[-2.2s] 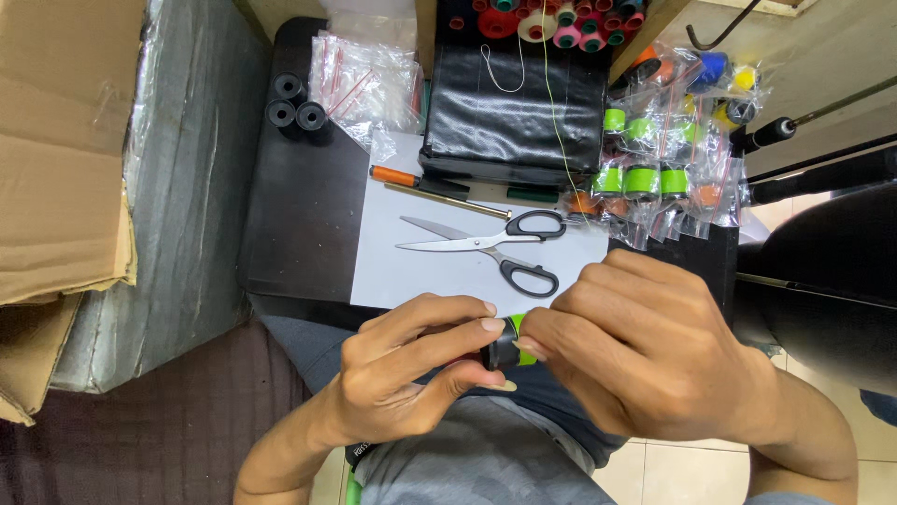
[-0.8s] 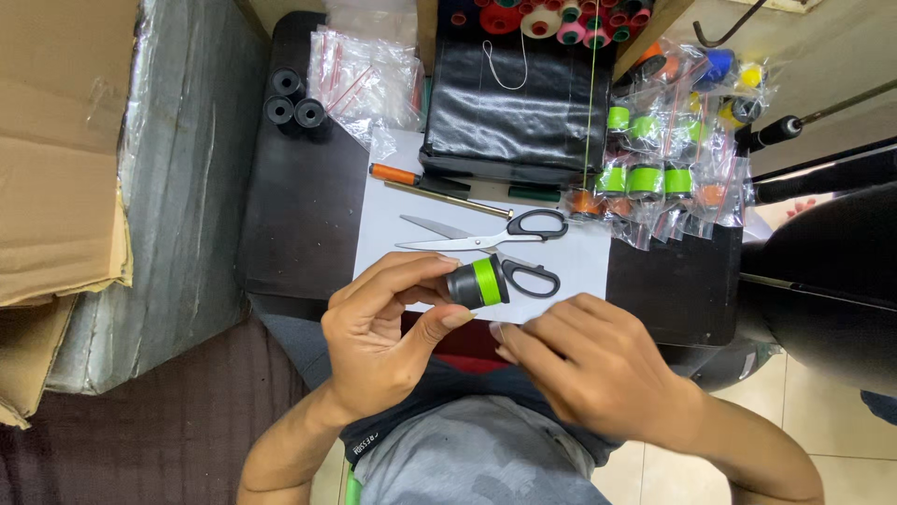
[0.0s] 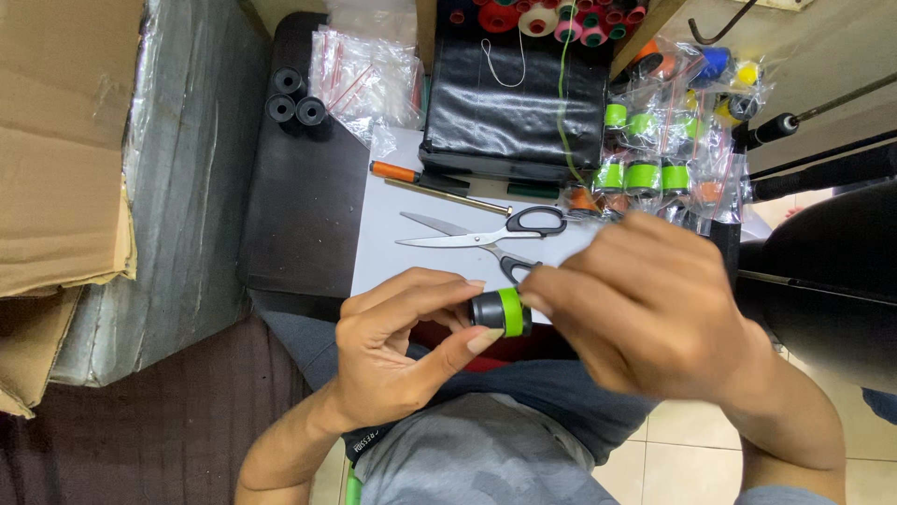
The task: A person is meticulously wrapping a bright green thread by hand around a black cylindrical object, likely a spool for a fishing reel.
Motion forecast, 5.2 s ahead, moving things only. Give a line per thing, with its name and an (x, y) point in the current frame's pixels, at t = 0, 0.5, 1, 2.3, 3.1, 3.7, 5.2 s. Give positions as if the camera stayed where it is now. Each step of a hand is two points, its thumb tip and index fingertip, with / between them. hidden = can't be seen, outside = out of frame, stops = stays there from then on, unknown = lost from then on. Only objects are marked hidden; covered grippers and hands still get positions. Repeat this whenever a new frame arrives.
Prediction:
black spool with green winding: (500, 313) (484, 287) (495, 305) (501, 324) (494, 302) (501, 330) (497, 328)
bright green thread strand: (563, 140) (573, 168) (586, 154) (548, 137) (599, 169) (569, 141) (568, 147)
left hand: (485, 332)/(478, 292) (466, 301)/(459, 267) (482, 326)/(473, 282) (485, 341)/(478, 297) (480, 321)/(469, 281) (484, 347)/(480, 304) (480, 345)/(476, 302)
right hand: (539, 297)/(539, 287) (495, 341)/(504, 333) (525, 316)/(539, 312) (518, 276)/(520, 272) (521, 351)/(529, 336) (515, 276)/(518, 269) (519, 283)/(509, 286)

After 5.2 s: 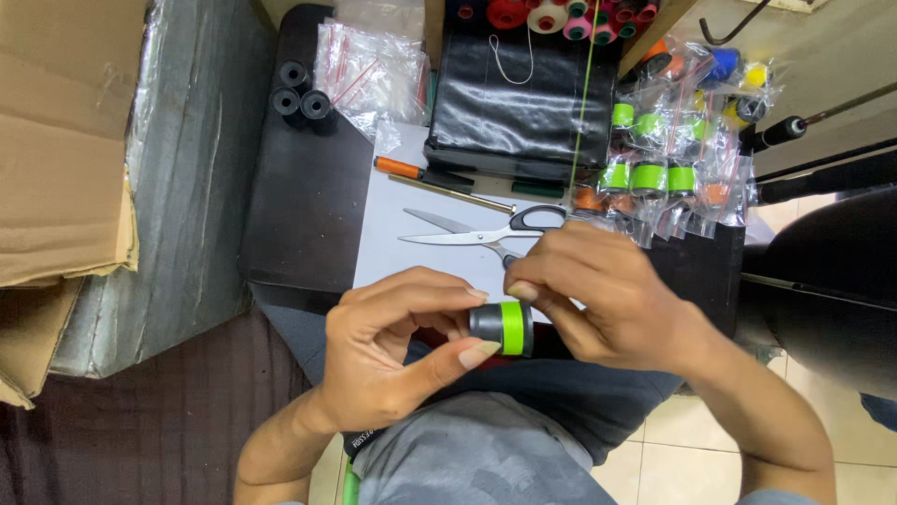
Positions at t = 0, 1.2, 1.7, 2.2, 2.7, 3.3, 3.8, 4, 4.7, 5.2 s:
black spool with green winding: (502, 328) (487, 312) (494, 306) (484, 307) (496, 307) (489, 322) (492, 294) (499, 313) (493, 295) (500, 325)
bright green thread strand: (577, 147) (553, 152) (609, 175) (567, 152) (636, 175) (583, 147) (616, 170) (582, 144) (596, 170) (566, 140)
left hand: (484, 345)/(481, 302) (466, 330)/(461, 291) (477, 326)/(469, 285) (464, 323)/(461, 284) (479, 322)/(474, 283) (473, 341)/(465, 299) (472, 308)/(466, 270) (481, 330)/(476, 291) (475, 311)/(468, 274) (483, 342)/(478, 302)
right hand: (525, 283)/(514, 286) (515, 303)/(505, 297) (525, 371)/(536, 352) (512, 302)/(530, 311) (528, 371)/(539, 352) (514, 288)/(503, 285) (521, 362)/(531, 344) (534, 296)/(537, 293) (511, 363)/(522, 346) (510, 272)/(511, 278)

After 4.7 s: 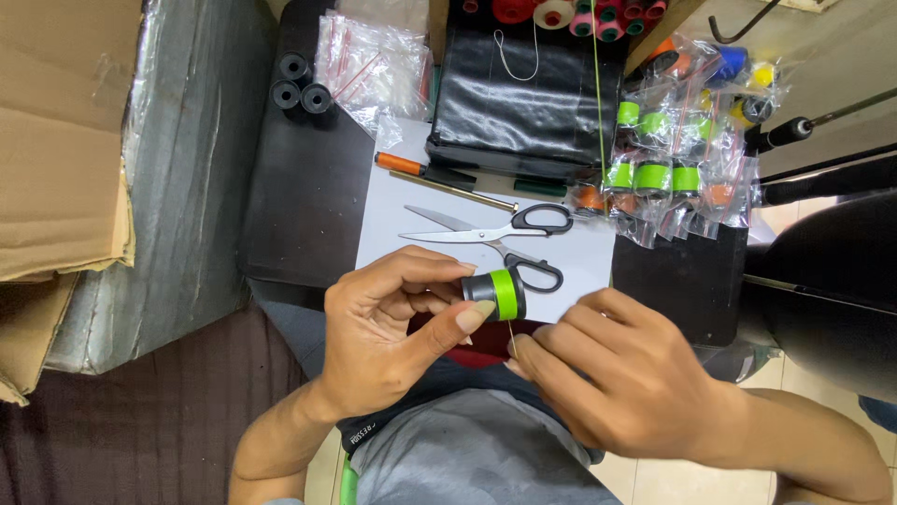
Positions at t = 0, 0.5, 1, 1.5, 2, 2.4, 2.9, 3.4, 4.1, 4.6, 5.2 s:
black spool with green winding: (495, 295) (502, 325) (494, 300) (504, 332) (495, 305) (508, 333) (510, 339) (512, 339) (509, 296) (503, 285) (511, 292)
bright green thread strand: (603, 168) (572, 138) (620, 183) (609, 139) (600, 175) (619, 149) (567, 140) (569, 140) (578, 150) (593, 165) (618, 173)
left hand: (477, 310)/(470, 273) (484, 342)/(480, 301) (475, 318)/(468, 277) (485, 349)/(481, 306) (479, 326)/(470, 285) (492, 361)/(487, 313) (492, 370)/(487, 321) (495, 370)/(490, 320) (493, 329)/(484, 284) (487, 315)/(479, 283) (492, 318)/(497, 286)
right hand: (513, 364)/(524, 346) (513, 271)/(514, 277) (510, 384)/(525, 368) (518, 275)/(514, 282) (510, 378)/(522, 367) (548, 329)/(556, 326) (532, 299)/(534, 293) (540, 294)/(542, 293) (512, 305)/(528, 313) (513, 335)/(516, 315) (538, 342)/(539, 328)

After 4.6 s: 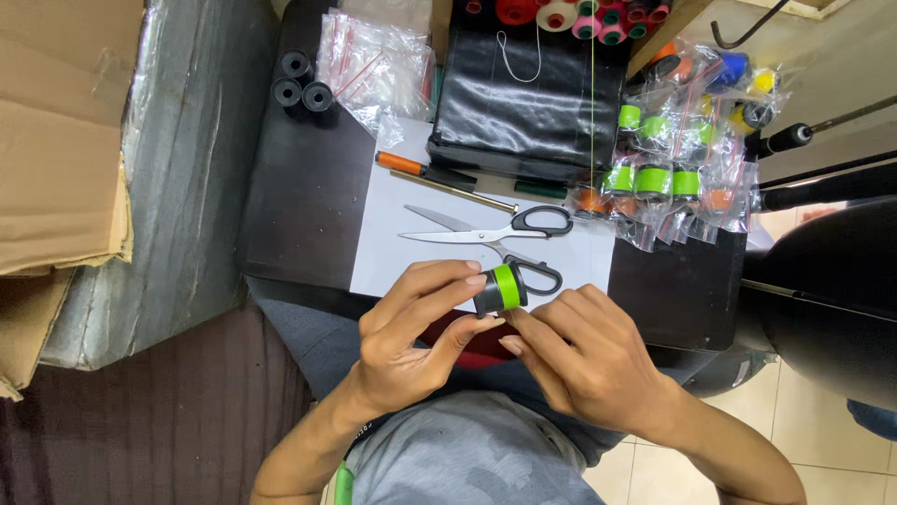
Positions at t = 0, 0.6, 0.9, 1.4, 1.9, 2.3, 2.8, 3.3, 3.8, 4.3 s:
black spool with green winding: (500, 288) (508, 294) (516, 314) (520, 339) (507, 364) (518, 307) (520, 307) (505, 333) (513, 366) (532, 355)
bright green thread strand: (591, 168) (616, 177) (610, 150) (598, 156) (573, 171) (549, 169) (556, 168) (556, 170) (561, 171) (568, 156)
left hand: (484, 317)/(476, 284) (489, 320)/(493, 288) (490, 340)/(500, 307) (486, 351)/(507, 323) (485, 355)/(519, 339) (492, 311)/(494, 246) (513, 356)/(479, 264) (477, 330)/(504, 277) (493, 366)/(520, 324) (506, 367)/(522, 318)
right hand: (509, 337)/(513, 318) (534, 344)/(535, 331) (552, 303)/(546, 293) (541, 297)/(532, 300) (520, 359)/(532, 354) (549, 303)/(517, 318) (551, 295)/(505, 320) (531, 314)/(523, 350) (523, 344)/(541, 375) (554, 302)/(555, 314)

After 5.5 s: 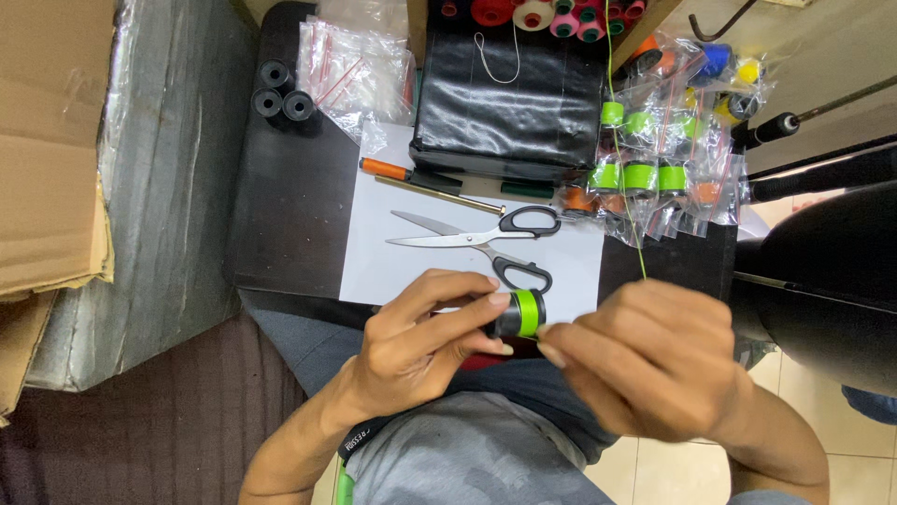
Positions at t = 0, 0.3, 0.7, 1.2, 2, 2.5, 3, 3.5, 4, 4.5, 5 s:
black spool with green winding: (517, 313) (522, 338) (522, 331) (518, 299) (527, 348) (515, 307) (524, 341) (520, 337) (521, 327) (529, 354) (513, 316)
bright green thread strand: (622, 168) (610, 148) (587, 151) (602, 173) (574, 150) (589, 182) (592, 158) (565, 157) (632, 185) (578, 151) (610, 185)
left hand: (498, 335)/(500, 300) (503, 353)/(501, 323) (503, 353)/(495, 314) (498, 327)/(494, 288) (509, 366)/(503, 332) (491, 337)/(490, 297) (511, 363)/(506, 330) (501, 357)/(495, 322) (498, 350)/(497, 315) (508, 366)/(501, 342) (495, 340)/(490, 303)
right hand: (552, 345)/(549, 331) (551, 294)/(546, 293) (542, 287)/(519, 293) (525, 370)/(529, 362) (527, 281)/(519, 285) (517, 378)/(527, 359) (540, 341)/(550, 329) (523, 297)/(504, 303) (535, 396)/(545, 380) (530, 294)/(525, 293) (527, 382)/(534, 370)

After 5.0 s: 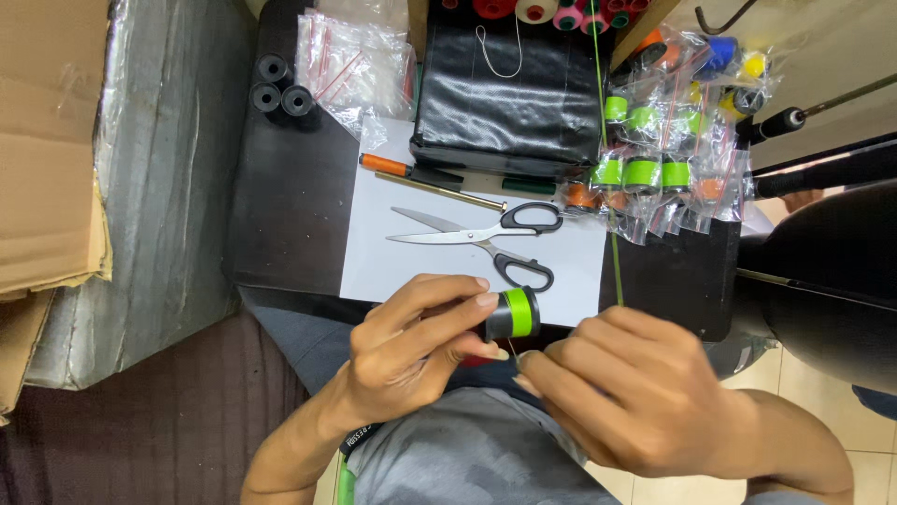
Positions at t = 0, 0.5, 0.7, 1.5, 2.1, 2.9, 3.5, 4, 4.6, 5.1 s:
black spool with green winding: (510, 314) (517, 345) (505, 313) (510, 324) (517, 347) (521, 346) (508, 320) (520, 341) (499, 313) (517, 345)
bright green thread strand: (608, 182) (568, 153) (561, 167) (567, 166) (573, 154) (618, 159) (568, 170) (607, 169) (575, 178) (602, 171)
left hand: (492, 339)/(487, 301) (498, 360)/(489, 330) (485, 340)/(476, 295) (490, 343)/(479, 307) (498, 361)/(488, 331) (504, 359)/(501, 330) (488, 345)/(480, 305) (498, 351)/(497, 326) (475, 343)/(470, 301) (500, 361)/(496, 329)
right hand: (524, 381)/(531, 369) (519, 292)/(509, 300) (509, 351)/(520, 352) (512, 338)/(506, 332) (515, 292)/(506, 294) (543, 329)/(546, 322) (506, 350)/(515, 348) (531, 372)/(540, 352) (491, 376)/(513, 363) (531, 367)/(543, 348)

